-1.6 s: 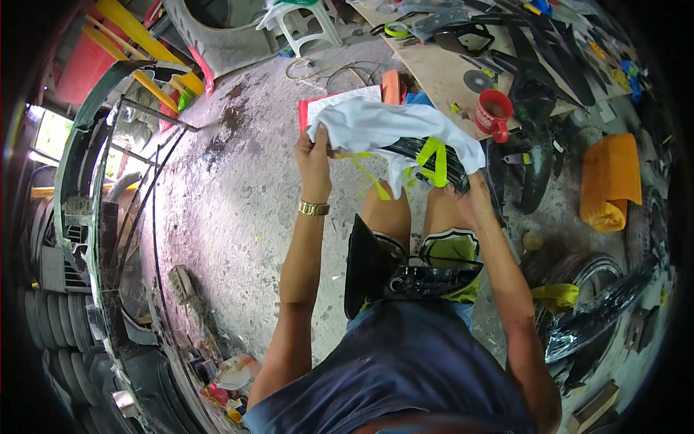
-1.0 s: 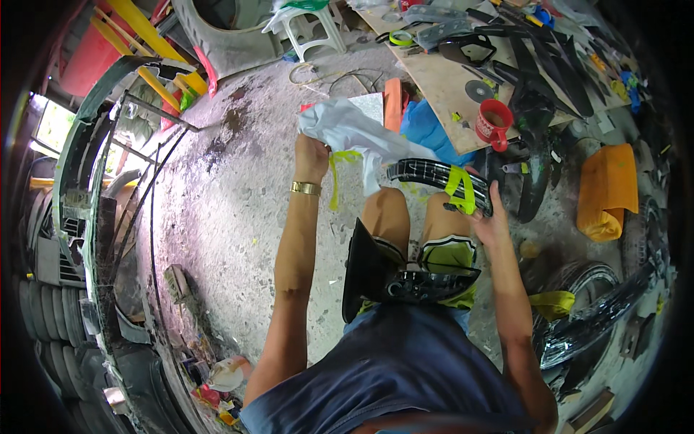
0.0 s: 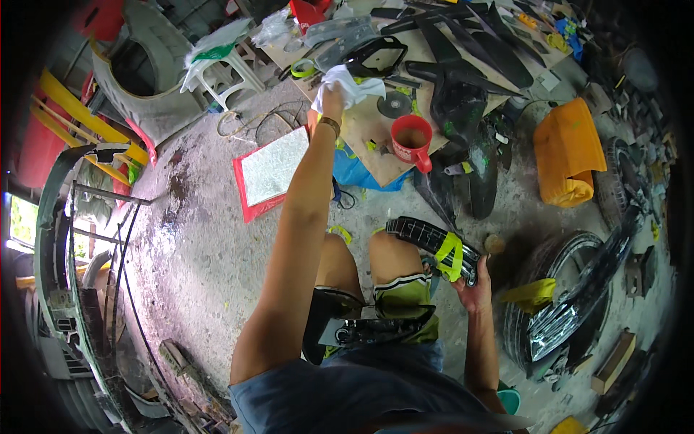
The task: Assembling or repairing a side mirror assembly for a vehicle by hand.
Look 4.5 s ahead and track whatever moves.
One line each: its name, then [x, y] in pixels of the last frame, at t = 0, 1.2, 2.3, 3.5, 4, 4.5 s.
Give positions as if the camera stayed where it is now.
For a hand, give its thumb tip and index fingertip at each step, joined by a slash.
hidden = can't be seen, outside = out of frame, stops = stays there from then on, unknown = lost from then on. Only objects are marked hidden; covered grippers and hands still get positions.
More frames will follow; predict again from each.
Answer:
white cloth: [347, 87] [353, 102] stops
curved black turn signal lamp: [434, 243] [381, 262] [250, 371] [211, 276] [213, 260] [218, 264]
black side mirror assembly: [358, 328] [358, 328] [332, 345] [264, 172] [282, 163] [290, 158]
yellow-green tape strip: [450, 255] [400, 273] [246, 373] [211, 278] [214, 262] [218, 265]
left hand: [337, 79]/[333, 78] [300, 316]/[320, 279] [215, 373]/[227, 361] [185, 275]/[196, 263] [187, 260]/[204, 251] [192, 263]/[207, 254]
right hand: [487, 255]/[463, 249] [445, 273]/[416, 257] [318, 328]/[314, 315] [263, 121]/[277, 121] [294, 131]/[307, 134] [306, 139]/[311, 138]

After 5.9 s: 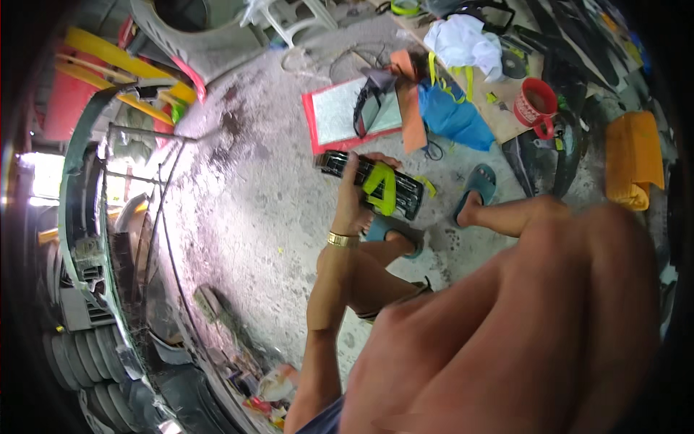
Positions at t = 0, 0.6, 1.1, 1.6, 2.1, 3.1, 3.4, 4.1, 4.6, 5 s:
curved black turn signal lamp: [372, 181] [414, 200] [435, 158] [439, 136] [437, 148] [428, 150] [428, 152] [443, 153] stops
yellow-green tape strip: [381, 187] [420, 206] [445, 168] [449, 152] [444, 158] [444, 167] [443, 167] [453, 165] stops
left hand: [351, 154]/[381, 158] [391, 163]/[425, 173] [400, 127]/[452, 126] [420, 128]/[446, 127] [415, 117]/[443, 112] [424, 139]/[439, 134] [416, 140]/[435, 136] [435, 157]/[443, 140] [427, 146]/[446, 140] [419, 141]/[444, 133]
right hand: [549, 230]/[480, 232] [623, 374]/[587, 419] [467, 190]/[460, 172] [465, 176]/[457, 159] [470, 174]/[462, 160] [484, 181]/[482, 168] [467, 182]/[469, 166] [471, 165]/[473, 159] [475, 164]/[476, 158] [519, 166]/[516, 156]

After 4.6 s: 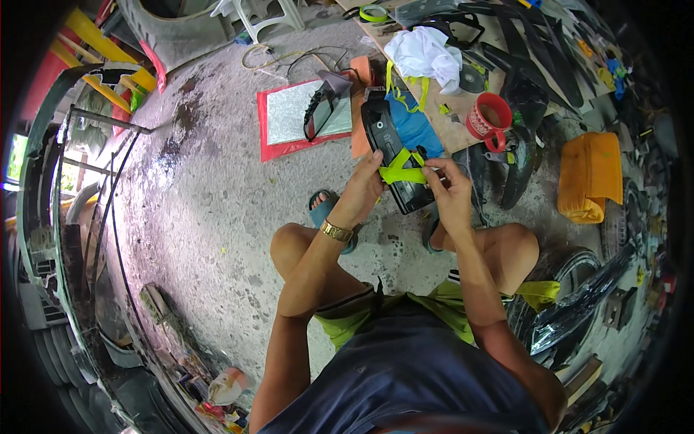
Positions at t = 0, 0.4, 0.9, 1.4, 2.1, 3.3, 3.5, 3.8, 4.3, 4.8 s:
curved black turn signal lamp: [393, 155] [391, 155] [392, 153] [388, 153] [391, 159] [409, 199] [411, 181] [412, 170] [404, 167] [400, 174]
yellow-green tape strip: [402, 168] [403, 168] [404, 165] [402, 168] [405, 174] [412, 181] [413, 174] [414, 167] [408, 160] [402, 162]
left hand: [377, 149]/[397, 145] [369, 144]/[396, 138] [366, 140]/[397, 136] [382, 154]/[394, 142] [396, 171]/[396, 150] [408, 203]/[427, 192] [398, 186]/[410, 155] [384, 165]/[388, 163] [395, 165]/[404, 160] [396, 166]/[400, 161]
right hand: [425, 170]/[427, 164] [469, 174]/[466, 164] unknown

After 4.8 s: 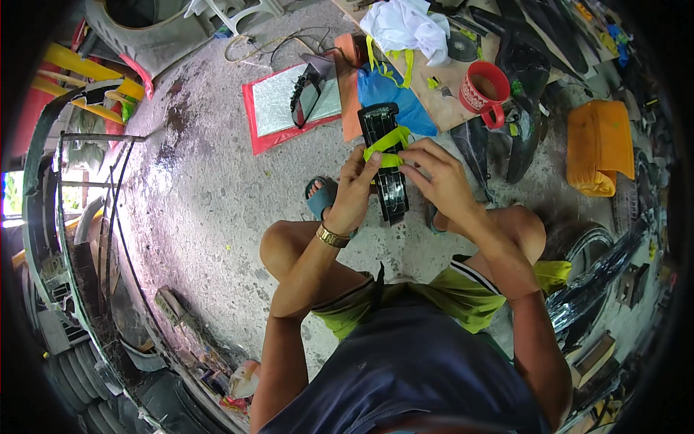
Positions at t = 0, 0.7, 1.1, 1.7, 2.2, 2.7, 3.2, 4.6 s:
curved black turn signal lamp: [385, 162] [384, 162] [385, 167] [384, 163] [384, 160] [376, 150] [388, 152] [388, 166]
yellow-green tape strip: [386, 149] [384, 148] [383, 150] [383, 147] [384, 149] [378, 137] [387, 135] [394, 141]
left hand: [378, 154]/[385, 147] [380, 154]/[383, 152] [381, 153]/[382, 155] [377, 153]/[378, 152] [389, 158]/[381, 160] [368, 151]/[372, 140] [371, 149]/[378, 141] [382, 161]/[401, 153]
right hand: [407, 168]/[405, 155] [406, 170]/[406, 157] [406, 172]/[408, 164] [406, 167]/[406, 155] [405, 161]/[409, 157] [412, 148]/[408, 145] [406, 147]/[406, 151] [422, 141]/[417, 147]

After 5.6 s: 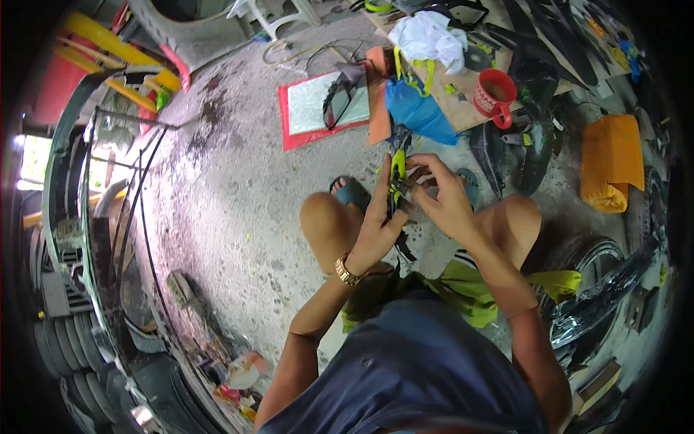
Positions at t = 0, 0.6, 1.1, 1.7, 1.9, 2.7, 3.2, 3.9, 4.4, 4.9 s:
curved black turn signal lamp: [398, 193] [397, 261] [395, 255] [395, 252] [397, 252] [407, 258] [403, 259] [405, 259] [404, 260] [385, 264]
yellow-green tape strip: [398, 170] [393, 248] [399, 237] [396, 239] [395, 241] [396, 255] [398, 255] [400, 256] [409, 266] [386, 265]
left hand: [405, 210]/[392, 165] [386, 275]/[388, 255] [388, 263]/[391, 257] [375, 244]/[377, 243] [371, 252]/[374, 248] [370, 261]/[379, 252] [378, 255]/[381, 250] [364, 274]/[359, 264] [409, 293]/[391, 252] [378, 270]/[380, 256]
right hand: [412, 185]/[413, 163] [414, 243]/[410, 228] [407, 242]/[405, 229] [407, 245]/[409, 227] [411, 245]/[411, 227] [420, 250]/[416, 231] [417, 246]/[415, 239] [418, 252]/[418, 241] [414, 267]/[408, 252] [408, 263]/[410, 259]

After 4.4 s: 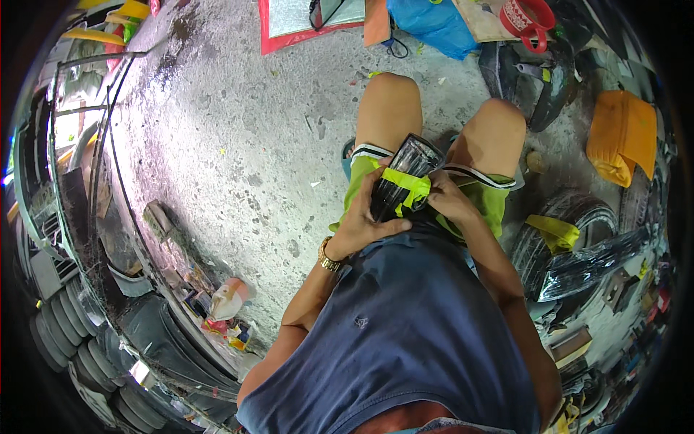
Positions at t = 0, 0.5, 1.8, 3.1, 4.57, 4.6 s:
curved black turn signal lamp: [402, 179] [380, 182] [390, 168] [375, 186] [385, 166] [386, 167]
yellow-green tape strip: [408, 187] [381, 184] [422, 161] [398, 160] [406, 160] [403, 162]
left hand: [409, 220]/[387, 168] [372, 189]/[374, 172] [396, 181]/[377, 164] [359, 169]/[395, 178] [388, 184]/[362, 163] [390, 185]/[364, 163]
right hand: [414, 188]/[406, 169] [409, 182]/[411, 178] [460, 168]/[459, 140] [412, 163]/[408, 160] [413, 174]/[418, 165] [414, 172]/[418, 162]

